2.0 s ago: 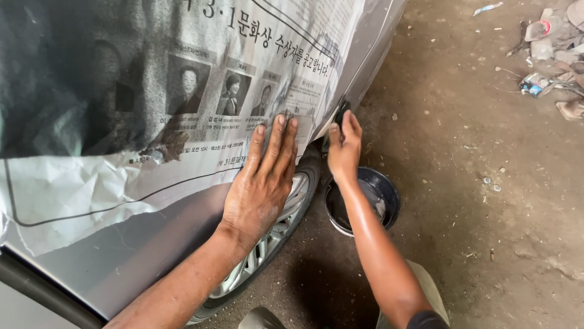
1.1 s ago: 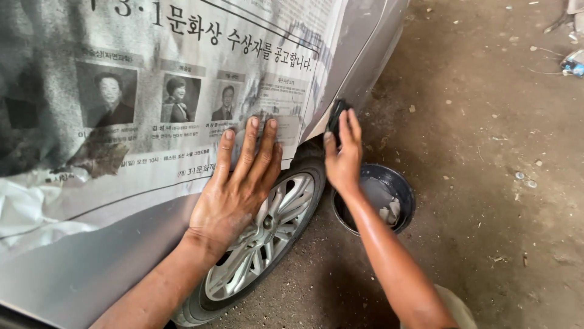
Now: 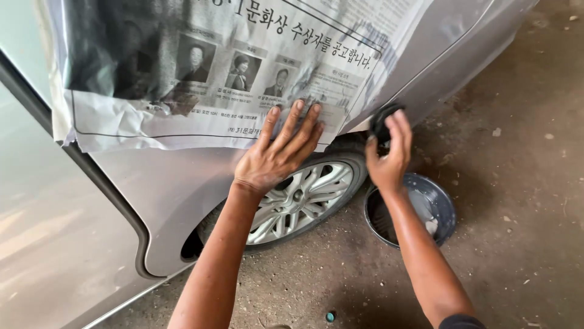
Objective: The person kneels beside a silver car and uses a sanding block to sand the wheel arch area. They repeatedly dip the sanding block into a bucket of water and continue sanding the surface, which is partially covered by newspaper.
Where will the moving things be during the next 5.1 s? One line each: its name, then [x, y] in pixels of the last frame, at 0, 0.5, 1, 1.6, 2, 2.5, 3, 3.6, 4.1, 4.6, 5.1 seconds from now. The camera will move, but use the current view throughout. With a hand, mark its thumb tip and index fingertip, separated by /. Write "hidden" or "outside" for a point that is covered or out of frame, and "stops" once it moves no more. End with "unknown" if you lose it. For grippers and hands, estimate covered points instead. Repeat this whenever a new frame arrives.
black sanding block: [385, 122] [361, 141] [361, 135] [408, 198] [396, 221] [405, 201] [432, 228] [403, 224] [401, 237] [398, 242] [394, 238]
gray sandpaper sheet: hidden hidden hidden [408, 191] [404, 193] [399, 195] [378, 203] [387, 209] [380, 223] [379, 229] [376, 227]
left hand: [301, 146]/[320, 120] [303, 155]/[321, 127] [302, 149]/[315, 121] [300, 145]/[306, 122] [304, 147]/[307, 127] [377, 217]/[368, 182] [366, 201]/[362, 191] [377, 220]/[387, 210] [371, 213]/[378, 219] [374, 216]/[375, 217] [372, 224]/[379, 219]
right hand: [371, 137]/[385, 118] [356, 152]/[371, 134] [347, 154]/[361, 137] [426, 191]/[405, 181] [393, 229]/[410, 214] [418, 192]/[403, 186] [426, 220]/[430, 204] [379, 234]/[400, 207] [377, 252]/[397, 222] [380, 258]/[393, 231] [377, 256]/[387, 227]

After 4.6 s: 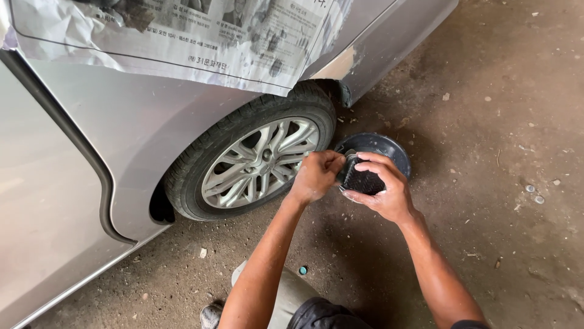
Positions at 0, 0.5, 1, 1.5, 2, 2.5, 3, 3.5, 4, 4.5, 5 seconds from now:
black sanding block: [362, 177] [358, 174] [359, 172] [349, 179] [343, 152] [354, 69] [365, 55] [348, 77] [337, 82] [351, 67] [364, 68]
gray sandpaper sheet: [346, 169] [343, 167] [346, 167] [338, 164] [333, 164] hidden hidden hidden hidden hidden hidden
left hand: [341, 158]/[342, 161] [340, 165]/[346, 162] [341, 170]/[347, 170] [345, 170]/[336, 178] [329, 146]/[317, 136] [142, 117]/[111, 78] [146, 124]/[117, 87] [147, 125]/[118, 89] [144, 127]/[115, 91] [141, 129]/[110, 91] [146, 128]/[112, 91]
right hand: [347, 194]/[358, 167] [343, 193]/[352, 164] [344, 195]/[355, 162] [339, 192]/[346, 170] [339, 163]/[339, 141] [336, 78]/[352, 63] [346, 66]/[363, 45] [343, 71]/[353, 55] [334, 81]/[347, 64] [342, 73]/[357, 54] [378, 193]/[377, 191]

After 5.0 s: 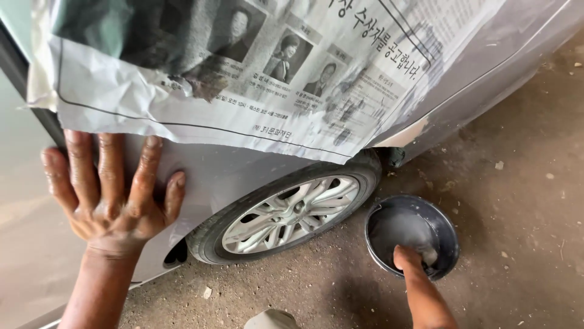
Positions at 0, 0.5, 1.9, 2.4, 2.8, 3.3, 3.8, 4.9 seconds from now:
black sanding block: [417, 136] [430, 138] [366, 155] [366, 154] [376, 148] [367, 153] [362, 151] [376, 151]
left hand: [177, 176]/[151, 138] [167, 170]/[146, 129] [165, 166]/[142, 126] stops
right hand: [400, 253]/[399, 249] [414, 137]/[436, 119] [364, 151]/[385, 137] [358, 150]/[376, 139] [364, 147]/[380, 136] [361, 149]/[377, 140] [355, 150]/[370, 143] [361, 148]/[378, 138]

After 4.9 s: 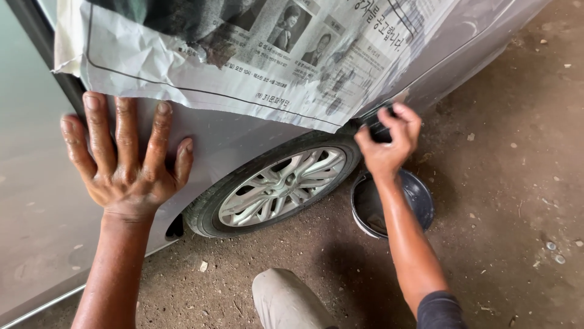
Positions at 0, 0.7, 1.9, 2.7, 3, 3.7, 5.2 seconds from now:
black sanding block: [381, 125] [370, 127] [386, 120] [392, 117] [387, 119] [381, 124] [395, 112]
right hand: [366, 124]/[382, 113] [363, 126]/[377, 115] [364, 125]/[379, 114] [368, 121]/[383, 111] [365, 120]/[379, 114] [367, 122]/[382, 111] [376, 116]/[391, 104]

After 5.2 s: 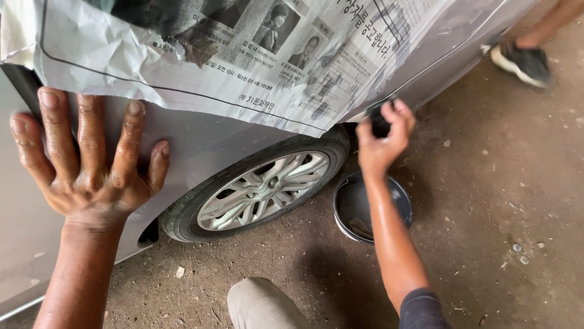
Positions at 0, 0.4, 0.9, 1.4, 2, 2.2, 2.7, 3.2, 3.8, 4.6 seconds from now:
black sanding block: [381, 119] [366, 129] [361, 133] [375, 136] [359, 183] [369, 170] [400, 128] [364, 129] [354, 131] [356, 125]
left hand: [158, 148]/[139, 101] [160, 149]/[140, 101] [160, 149]/[140, 103] [162, 148]/[137, 102] [156, 146]/[127, 96] [165, 145]/[136, 95] [171, 143]/[143, 96] [172, 140]/[147, 92] [165, 144]/[139, 96] [159, 143]/[129, 96]
right hand: [362, 122]/[377, 111] [361, 124]/[375, 113] [357, 126]/[370, 116] [365, 139]/[405, 95] [353, 192]/[360, 171] [362, 220]/[366, 210] [388, 130]/[402, 118] [353, 125]/[365, 121] [341, 132]/[353, 128] [341, 129]/[353, 121]

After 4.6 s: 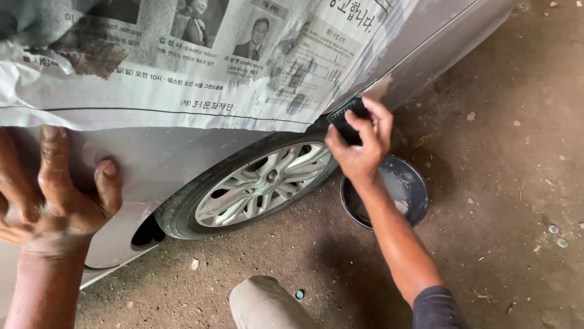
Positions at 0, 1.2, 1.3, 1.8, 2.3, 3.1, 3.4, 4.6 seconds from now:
black sanding block: [349, 120] [395, 93] [381, 100] [384, 103] [366, 110] [354, 116] [369, 110] hidden
left hand: [106, 170]/[48, 124] [112, 170]/[61, 125] [110, 168]/[58, 123] [111, 165]/[63, 116] [109, 170]/[69, 118] [111, 173]/[80, 120] [117, 168]/[86, 116] [125, 158]/[129, 149]
right hand: [332, 125]/[345, 116] [381, 96]/[397, 90] [368, 105]/[383, 99] [380, 102]/[394, 98] [368, 106]/[392, 107] [362, 111]/[385, 112] [372, 107]/[392, 103] [399, 86]/[405, 73]

